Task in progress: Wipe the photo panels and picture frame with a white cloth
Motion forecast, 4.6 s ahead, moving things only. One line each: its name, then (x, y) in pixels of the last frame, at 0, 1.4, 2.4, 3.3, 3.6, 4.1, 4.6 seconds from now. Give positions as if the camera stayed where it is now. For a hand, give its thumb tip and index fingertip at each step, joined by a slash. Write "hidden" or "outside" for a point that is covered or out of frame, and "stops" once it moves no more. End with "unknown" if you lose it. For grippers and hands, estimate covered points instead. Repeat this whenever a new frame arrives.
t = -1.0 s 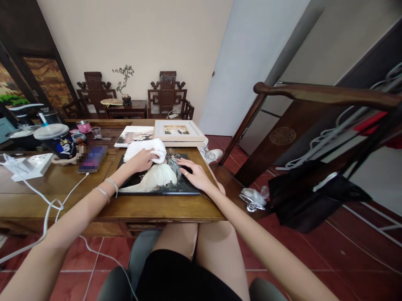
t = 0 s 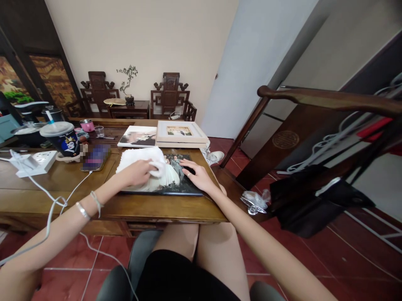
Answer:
white cloth: (142, 161) (135, 152) (128, 176) (120, 172) (117, 192) (127, 158) (123, 159)
left hand: (147, 172)/(156, 176) (138, 161)/(148, 162) (129, 193)/(142, 198) (120, 188)/(134, 188) (113, 211)/(128, 219) (128, 171)/(136, 172) (127, 171)/(137, 171)

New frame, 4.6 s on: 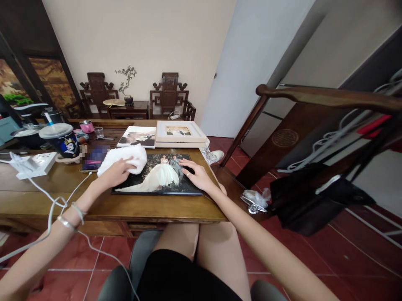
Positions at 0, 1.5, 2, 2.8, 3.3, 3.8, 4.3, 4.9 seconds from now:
white cloth: (123, 160) (156, 179) (164, 163) (158, 182) (173, 151) (165, 159) (157, 167) (159, 153)
left hand: (127, 172)/(137, 172) (159, 201)/(173, 201) (167, 179)/(180, 181) (164, 200)/(174, 205) (182, 157)/(184, 161) unknown
right hand: (182, 169)/(177, 165) (183, 169)/(177, 164) (191, 158)/(185, 154) (182, 169)/(178, 163) stops

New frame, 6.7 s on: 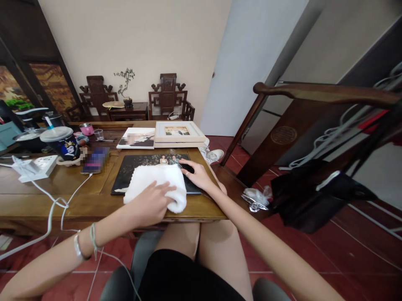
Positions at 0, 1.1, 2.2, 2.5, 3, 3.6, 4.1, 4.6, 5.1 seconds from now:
white cloth: (156, 184) (151, 189) (142, 189) (143, 173) (137, 158) (134, 181) (133, 154) (135, 188) (136, 163)
left hand: (163, 204)/(170, 207) (160, 209)/(167, 211) (151, 208)/(158, 210) (151, 189)/(155, 193) (151, 172)/(153, 172) (145, 198)/(150, 202) (147, 164)/(148, 163) (146, 209)/(152, 209) (151, 175)/(152, 176)

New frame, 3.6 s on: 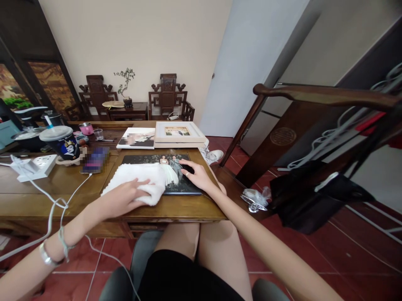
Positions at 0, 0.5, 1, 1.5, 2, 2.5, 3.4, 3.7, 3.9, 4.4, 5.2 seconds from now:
white cloth: (135, 181) (133, 154) (136, 188) (136, 163) (124, 156) (123, 191) (157, 171) (155, 182) (159, 163) (160, 188) (109, 174)
left hand: (146, 198)/(151, 202) (148, 164)/(148, 163) (147, 209)/(152, 210) (152, 176)/(153, 177) (139, 165)/(139, 164) (132, 212)/(137, 213) (170, 190)/(173, 189) (169, 202)/(170, 204) (175, 175)/(176, 176) (170, 209)/(175, 208) (121, 193)/(118, 175)
right hand: (182, 170)/(177, 162) (182, 170)/(178, 162) (183, 170)/(177, 162) (182, 170)/(178, 162) (182, 170)/(177, 162) (182, 170)/(177, 163) (182, 170)/(177, 163) (182, 169)/(179, 161) (188, 161)/(185, 154) (185, 163)/(182, 156) (136, 202)/(136, 177)

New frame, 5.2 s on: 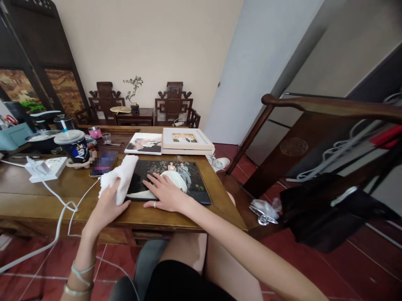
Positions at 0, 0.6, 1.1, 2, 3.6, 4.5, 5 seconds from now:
white cloth: (119, 178) (111, 176) (111, 175) (146, 173) (139, 177) (137, 176) (143, 157)
dark wedding photo panel with white back: (165, 181) (168, 181) (175, 183) (205, 138) hidden (171, 180) (171, 180)
left hand: (130, 198)/(127, 179) (117, 189)/(111, 177) (116, 187)/(110, 178) (149, 193)/(154, 181) (149, 202)/(154, 189) (142, 187)/(149, 184) (142, 167)/(151, 167)
right hand: (144, 208)/(144, 182) (148, 199)/(130, 199) (159, 199)/(141, 203) (227, 144)/(236, 135) unknown

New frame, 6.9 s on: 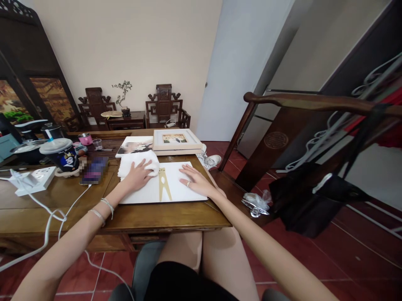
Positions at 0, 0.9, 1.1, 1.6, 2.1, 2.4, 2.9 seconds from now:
white cloth: (138, 164) (138, 169) (139, 164) (132, 195) (148, 165) (162, 168) (163, 184)
left hand: (152, 176)/(153, 176) (154, 180)/(155, 179) (154, 174)/(155, 174) (146, 217)/(149, 219) (167, 164)/(164, 165) (177, 179)/(177, 176) (180, 198)/(180, 195)

